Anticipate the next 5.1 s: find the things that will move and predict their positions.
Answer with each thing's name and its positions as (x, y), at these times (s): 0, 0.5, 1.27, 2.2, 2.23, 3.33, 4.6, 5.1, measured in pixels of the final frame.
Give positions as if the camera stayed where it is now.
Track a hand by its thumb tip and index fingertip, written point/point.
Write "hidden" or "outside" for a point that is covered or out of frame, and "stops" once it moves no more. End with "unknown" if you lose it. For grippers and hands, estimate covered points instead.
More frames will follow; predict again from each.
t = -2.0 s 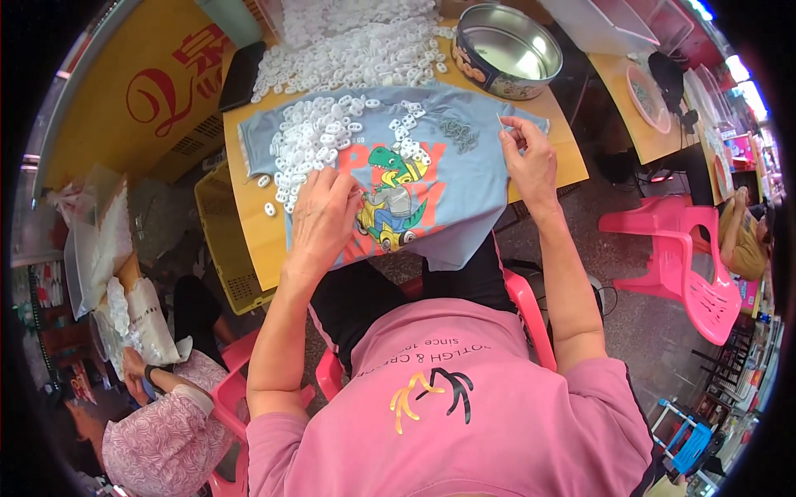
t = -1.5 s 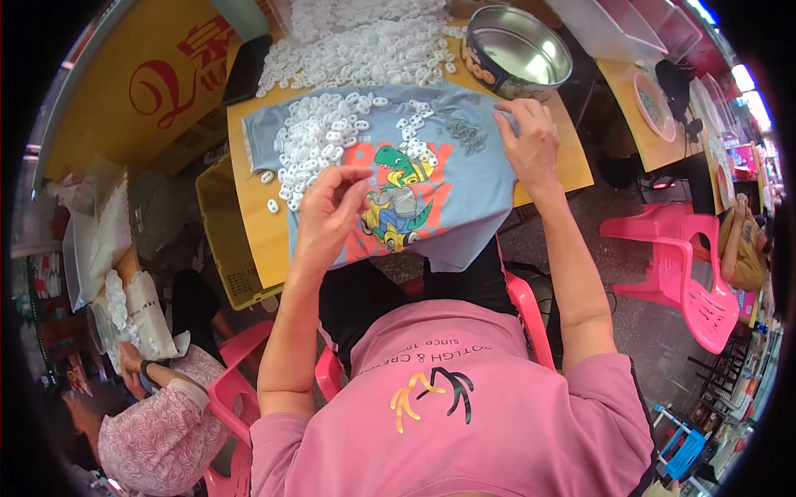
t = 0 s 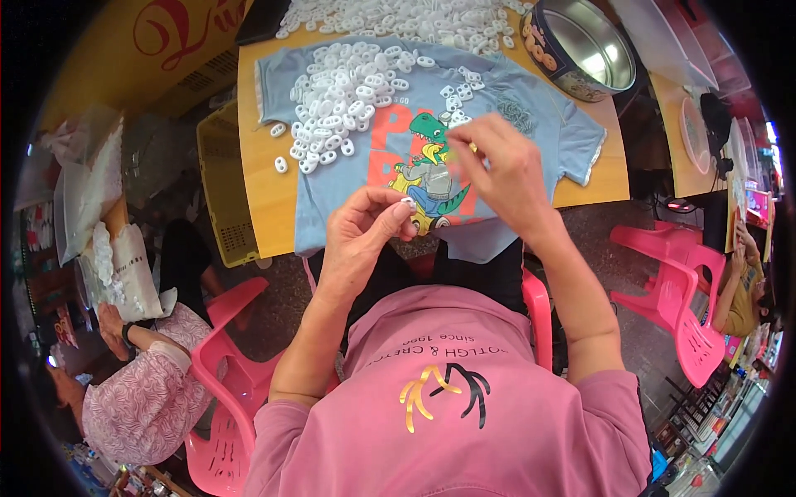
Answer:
small white plastic cord-lock insert: (409, 203) (398, 203) (419, 231) (442, 202) (443, 200) (431, 191) (425, 185) (426, 185)
left hand: (404, 207)/(405, 198) (393, 207)/(396, 201) (413, 235)/(419, 226) (437, 208)/(440, 200) (437, 206)/(440, 198) (423, 194)/(429, 185) (419, 186)/(424, 177) unknown
right hand: (461, 145)/(459, 136) (432, 121)/(435, 116) (479, 180)/(477, 169) (478, 146)/(477, 133) (475, 150)/(473, 137) (508, 120)/(505, 108) (472, 147)/(469, 140) (477, 143)/(472, 137)

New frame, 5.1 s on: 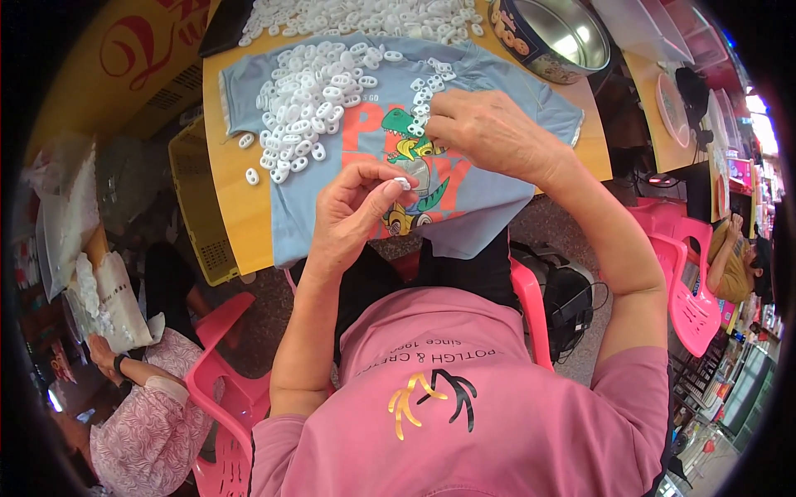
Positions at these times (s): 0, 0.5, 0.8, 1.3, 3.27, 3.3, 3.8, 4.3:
small white plastic cord-lock insert: (402, 183) (403, 183) (403, 183) (393, 174) (416, 150) (416, 151) (421, 173) (416, 171)
right hand: (452, 135)/(446, 129) (459, 143)/(457, 133) (450, 151)/(444, 142) (438, 155)/(437, 143) (445, 142)/(434, 138) (445, 143)/(437, 139) (440, 176)/(443, 166) (433, 176)/(434, 170)

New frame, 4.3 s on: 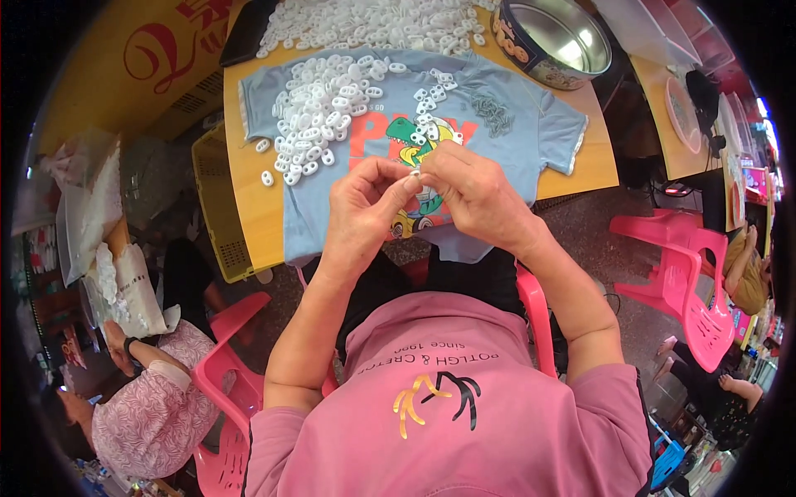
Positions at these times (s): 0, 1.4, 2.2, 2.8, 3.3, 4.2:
small white plastic cord-lock insert: (415, 175) (352, 165) (373, 155) (378, 161) (380, 159) (378, 170)
white oval cord-lock shell: hidden hidden (393, 145) (393, 149) (388, 149) (384, 161)
left hand: (415, 179)/(413, 176) (353, 171)/(355, 170) (372, 161)/(372, 157) (378, 166)/(378, 164) (378, 167)/(379, 165) (376, 184)/(377, 170)
right hand: (431, 181)/(432, 174) (374, 93)/(385, 90) (404, 143)/(390, 130) (405, 156)/(396, 137) (401, 156)/(389, 137) (399, 159)/(385, 142)

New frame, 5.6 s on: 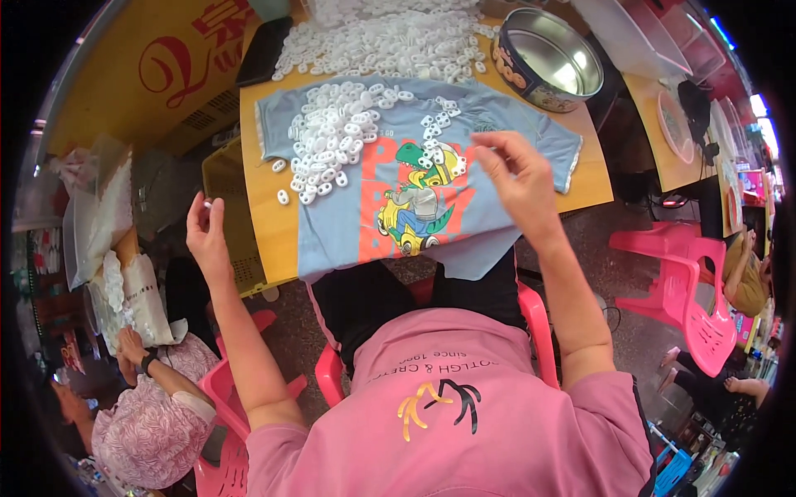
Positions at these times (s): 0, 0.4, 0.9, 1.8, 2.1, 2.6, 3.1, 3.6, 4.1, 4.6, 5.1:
small white plastic cord-lock insert: hidden hidden hidden (455, 205) (466, 204) (463, 199) (439, 183) (438, 184) (435, 183) (447, 175) (446, 170)
tiny metal spring: hidden hidden hidden hidden hidden hidden hidden hidden hidden (473, 146) (455, 164)
left hand: (215, 202)/(205, 194) (266, 209)/(255, 193) (389, 218)/(396, 201) (450, 211)/(449, 202) (461, 211)/(461, 201) (458, 207)/(458, 194) (439, 190)/(437, 184) (439, 189)/(436, 185) (436, 188)/(434, 184) (444, 181)/(445, 177) (443, 177)/(442, 171)
right hand: (480, 154)/(476, 142) (483, 160)/(484, 149) (464, 178)/(463, 166) (468, 208)/(464, 199) (473, 213)/(472, 203) (476, 200)/(473, 185) (487, 143)/(487, 135) (470, 132)/(472, 125) (480, 127)/(479, 127) (484, 147)/(469, 152) (465, 159)/(459, 159)

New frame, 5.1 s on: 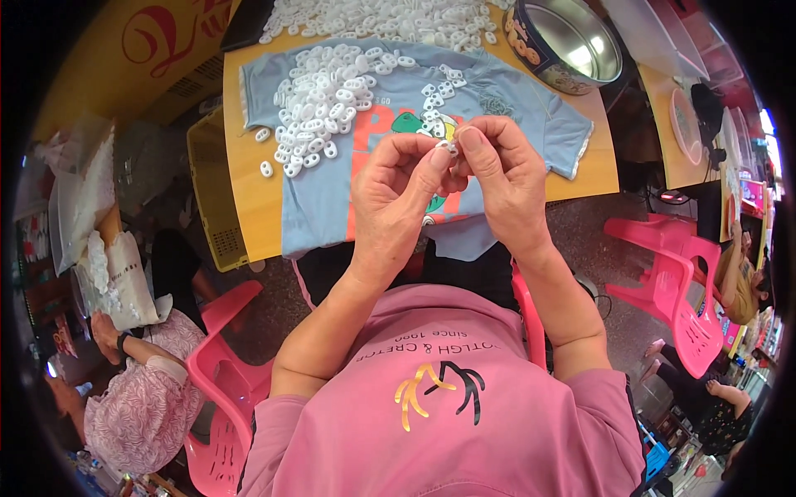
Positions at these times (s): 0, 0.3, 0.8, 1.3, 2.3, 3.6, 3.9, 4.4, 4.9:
small white plastic cord-lock insert: (446, 147) (441, 148) (437, 146) (438, 148) (434, 148) (436, 153) (439, 164) (440, 165) (428, 149)
tiny metal spring: (456, 140) (450, 143) (446, 141) (446, 143) (442, 145) (443, 157) hidden hidden hidden
left hand: (443, 155)/(441, 147) (437, 156)/(436, 149) (434, 155)/(433, 150) (433, 155)/(432, 150) (431, 154)/(427, 151) (431, 156)/(430, 155) (437, 168)/(434, 166) (439, 168)/(436, 169) (426, 150)/(425, 153)
right hand: (469, 136)/(461, 135) (463, 136)/(455, 137) (460, 137)/(452, 139) (457, 139)/(452, 141) (461, 146)/(447, 142) (460, 154)/(451, 145) (461, 170)/(463, 155) (453, 164)/(459, 163) (456, 150)/(458, 138)

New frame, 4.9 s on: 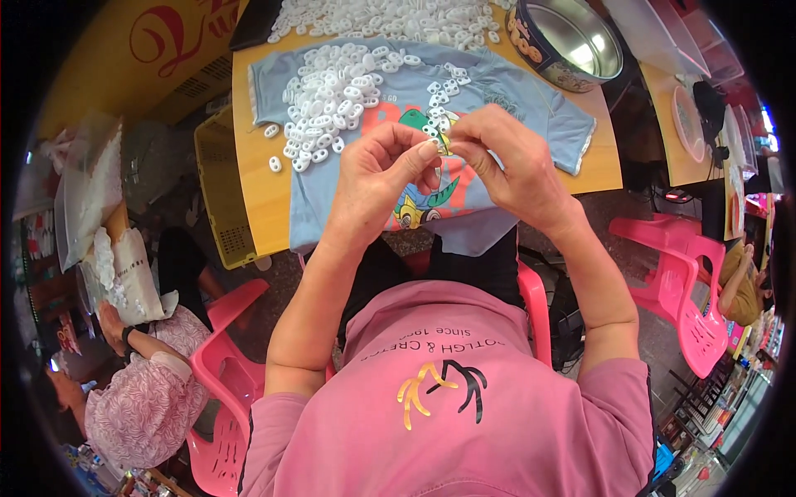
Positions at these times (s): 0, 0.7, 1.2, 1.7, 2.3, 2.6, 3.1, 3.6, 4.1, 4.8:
small white plastic cord-lock insert: (434, 143) (433, 162) (309, 178) (337, 175) (382, 160) (385, 162) (383, 157) (385, 154) (389, 156) hidden
white oval cord-lock shell: hidden hidden (340, 147) (366, 151) (398, 147) (397, 147) (392, 145) (391, 147) (395, 147) (353, 193)
left hand: (432, 144)/(431, 147) (431, 166)/(428, 165) (309, 184)/(313, 182) (334, 183)/(337, 179) (378, 166)/(382, 165) (382, 167)/(386, 164) (380, 163)/(381, 163) (381, 160)/(385, 160) (386, 164)/(388, 155) (358, 206)/(384, 179)
right hand: (462, 144)/(463, 132) (443, 161)/(446, 162) (345, 144)/(349, 133) (372, 149)/(368, 140) (413, 150)/(401, 137) (412, 153)/(403, 138) (407, 154)/(401, 137) (407, 157)/(401, 137) (410, 149)/(402, 132) (376, 192)/(379, 128)

